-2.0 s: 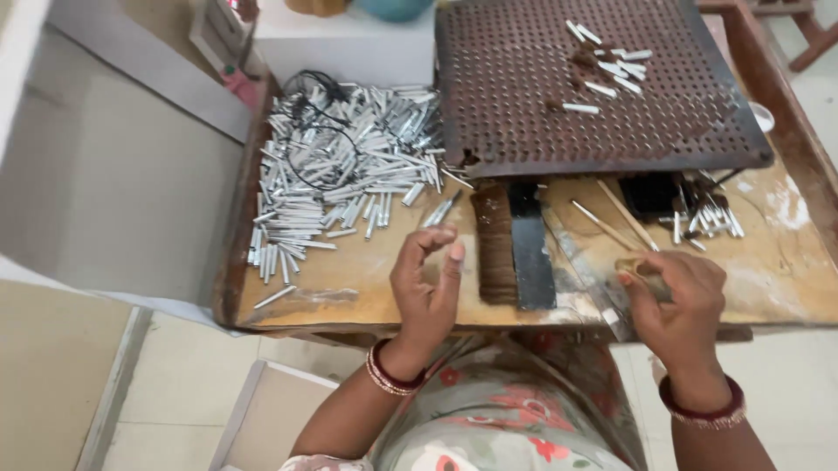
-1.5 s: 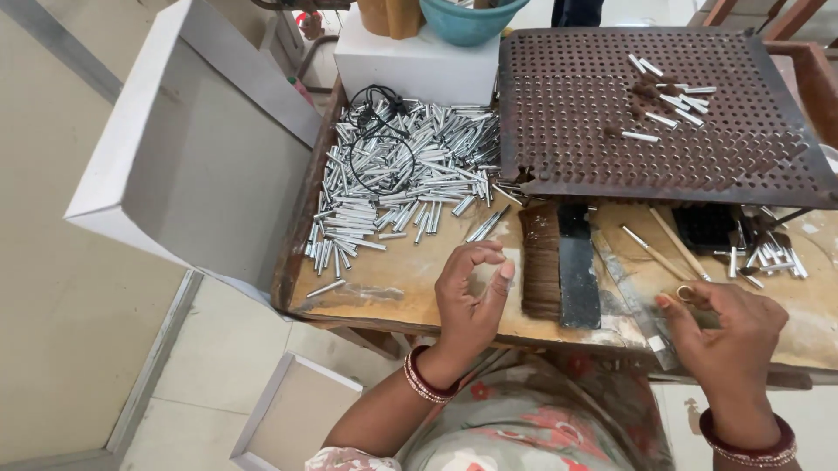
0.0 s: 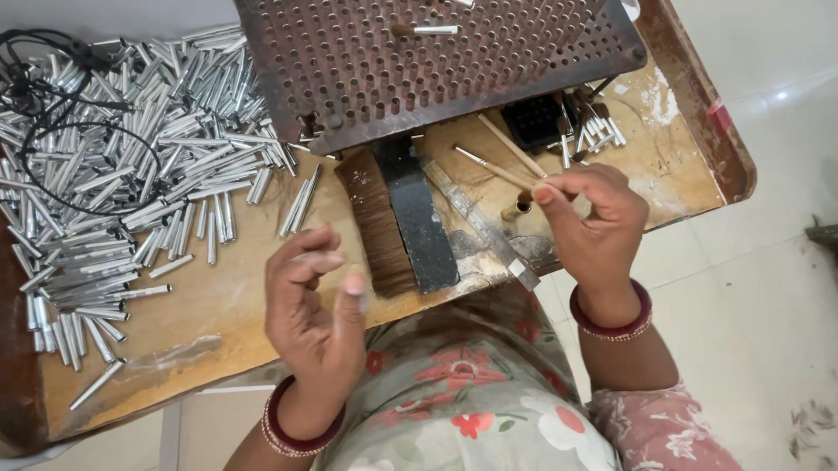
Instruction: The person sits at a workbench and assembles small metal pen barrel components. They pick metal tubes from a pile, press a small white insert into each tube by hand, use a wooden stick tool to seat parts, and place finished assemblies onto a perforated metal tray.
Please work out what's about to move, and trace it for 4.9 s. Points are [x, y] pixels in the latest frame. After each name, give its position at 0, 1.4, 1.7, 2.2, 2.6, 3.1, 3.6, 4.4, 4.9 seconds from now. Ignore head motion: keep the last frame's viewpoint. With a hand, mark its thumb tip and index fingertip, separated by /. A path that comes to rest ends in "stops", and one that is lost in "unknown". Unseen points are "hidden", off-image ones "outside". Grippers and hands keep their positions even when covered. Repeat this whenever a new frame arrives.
silver metal tube: hidden hidden hidden hidden [483, 327] [473, 316] [477, 324] [471, 321] [410, 294]
small tuft of brown bristles: [528, 196] [538, 268] [544, 255] [534, 272] [497, 300] [499, 311] hidden hidden hidden
left hand: [356, 272]/[338, 262] [287, 222]/[286, 207] [186, 198]/[189, 197] [305, 247]/[328, 195] [476, 338]/[476, 327] [457, 318]/[457, 306] [451, 326]/[452, 313] [463, 329]/[457, 318] [420, 305]/[413, 290]
right hand: [531, 197]/[540, 198] [551, 265]/[554, 255] [556, 256]/[562, 250] [550, 275]/[547, 265] [514, 299]/[509, 288] [518, 310]/[511, 296] [491, 332]/[504, 311] [500, 402]/[499, 293] [551, 189]/[552, 174]

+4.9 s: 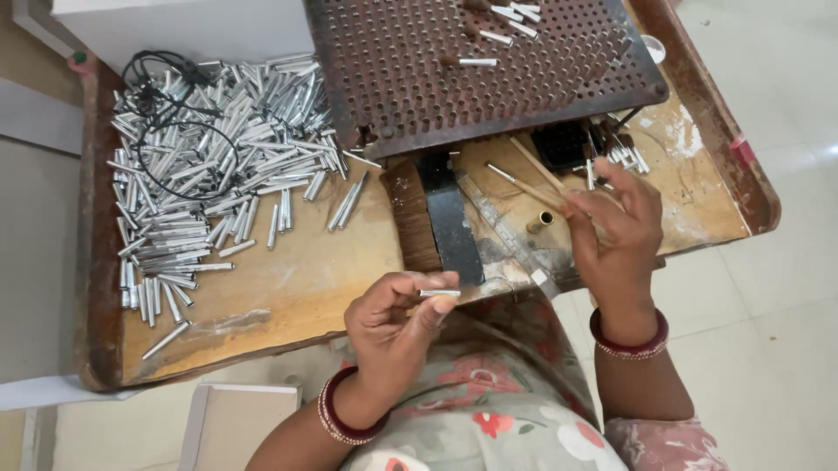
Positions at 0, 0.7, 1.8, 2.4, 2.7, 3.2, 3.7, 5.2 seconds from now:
wooden stick with metal tips: [536, 194] [486, 306] [526, 204] stops
silver metal tube: [440, 293] [417, 272] [493, 334] [494, 343] [489, 342] [571, 316] [556, 329] hidden
left hand: [449, 304]/[443, 291] [414, 280]/[418, 264] [468, 326]/[473, 318] [460, 324]/[469, 330] [487, 346]/[488, 342] [527, 381]/[520, 345] [524, 381]/[504, 359] [311, 208]/[296, 197]
right hand: [568, 211]/[569, 197] [521, 311]/[529, 305] [499, 346]/[505, 323] [497, 349]/[508, 333] [493, 377]/[502, 370] [577, 323]/[577, 316] [569, 332]/[563, 323] [584, 165]/[617, 143]

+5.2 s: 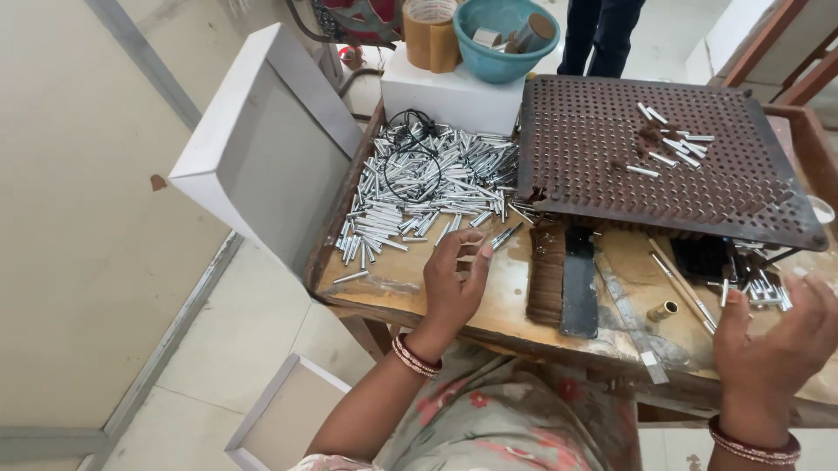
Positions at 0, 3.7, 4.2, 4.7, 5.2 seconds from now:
left hand: [490, 244]/[481, 233] [478, 262]/[468, 235] [483, 291]/[505, 260] [468, 263]/[496, 236] [538, 342]/[559, 220]

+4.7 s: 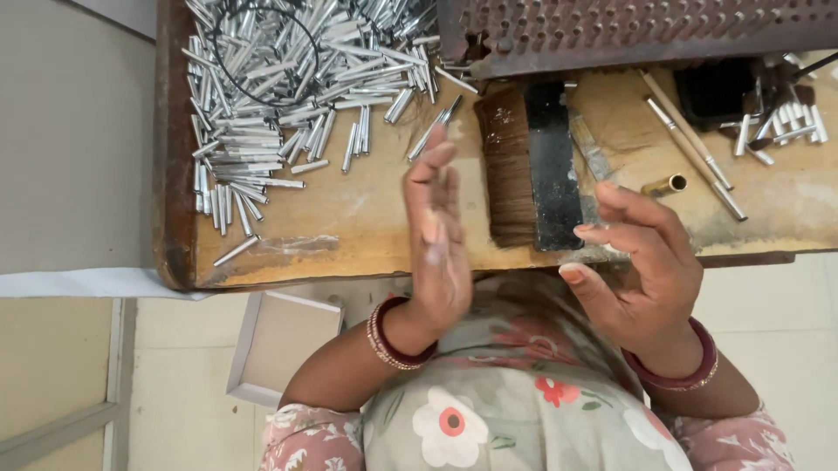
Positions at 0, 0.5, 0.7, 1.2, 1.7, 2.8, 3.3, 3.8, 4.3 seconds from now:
small tuft of brown bristles: hidden hidden hidden hidden hidden [540, 258] [599, 291] [718, 200] [703, 201]
left hand: [419, 226]/[450, 149] [528, 258]/[535, 89] [520, 256]/[534, 111] [547, 283]/[527, 144] [450, 284]/[467, 187] [520, 272]/[514, 255] [587, 292]/[580, 298] [626, 336]/[636, 271] [671, 215]/[721, 134]
right hand: [562, 269]/[593, 226] [623, 271]/[664, 231] [629, 271]/[691, 219] [620, 277]/[682, 210] [557, 274]/[571, 248] [557, 251]/[567, 248] [586, 293]/[603, 278] [750, 199]/[743, 203] [714, 199]/[718, 199]

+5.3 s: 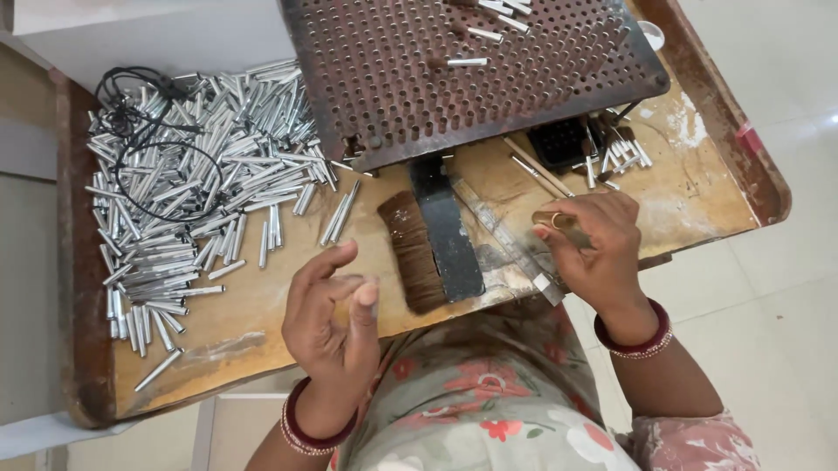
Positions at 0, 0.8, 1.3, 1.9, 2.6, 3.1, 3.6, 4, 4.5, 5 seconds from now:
small brass cylinder cup: [553, 220] [554, 204] [547, 212] [532, 217] stops
small tuft of brown bristles: hidden hidden hidden [546, 209] [537, 279] [509, 291] [558, 273] [553, 273] [520, 306] [513, 315]
left hand: [370, 283]/[357, 282] [417, 277]/[404, 261] [369, 251]/[355, 234] [404, 280]/[384, 264] [516, 279]/[519, 285] [494, 302]/[497, 309] [286, 204]/[278, 196] [294, 182]/[280, 168] [464, 319]/[473, 297] [466, 319]/[471, 303]
right hand: [530, 230]/[542, 213] [536, 217]/[556, 202] [528, 218]/[549, 203] [543, 213]/[555, 209] [559, 286]/[550, 272] [520, 292]/[529, 289] [573, 275]/[574, 262] [567, 273]/[573, 260] [541, 300]/[529, 290] [521, 308]/[522, 302]

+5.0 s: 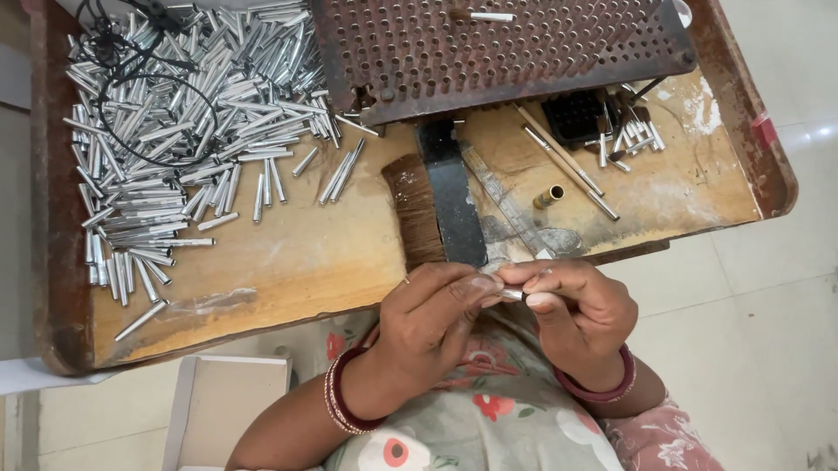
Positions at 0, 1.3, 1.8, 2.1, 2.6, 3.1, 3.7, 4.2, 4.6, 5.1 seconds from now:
wooden stick with metal tips: [571, 173] [571, 173] [574, 170] [563, 277] [503, 295] [561, 195] stops
silver metal tube: [508, 294] [490, 304] [439, 259] [410, 248] [428, 261] [484, 298] [493, 313] [511, 312] [519, 321] [568, 307]
left hand: [480, 297]/[489, 281] [487, 312]/[488, 295] [444, 266]/[439, 256] [416, 259]/[413, 247] [434, 271]/[431, 266] [485, 305]/[484, 289] [463, 295]/[466, 297] [475, 297]/[483, 294] [517, 331]/[514, 321] [529, 356]/[512, 330]
right hand: [536, 290]/[537, 284] [519, 325]/[520, 287] [587, 185]/[599, 177] [566, 268]/[583, 257] [515, 297]/[521, 290] [511, 310]/[522, 271] [499, 330]/[510, 307] [506, 324]/[516, 308] [521, 350]/[538, 331] [583, 314]/[577, 302]

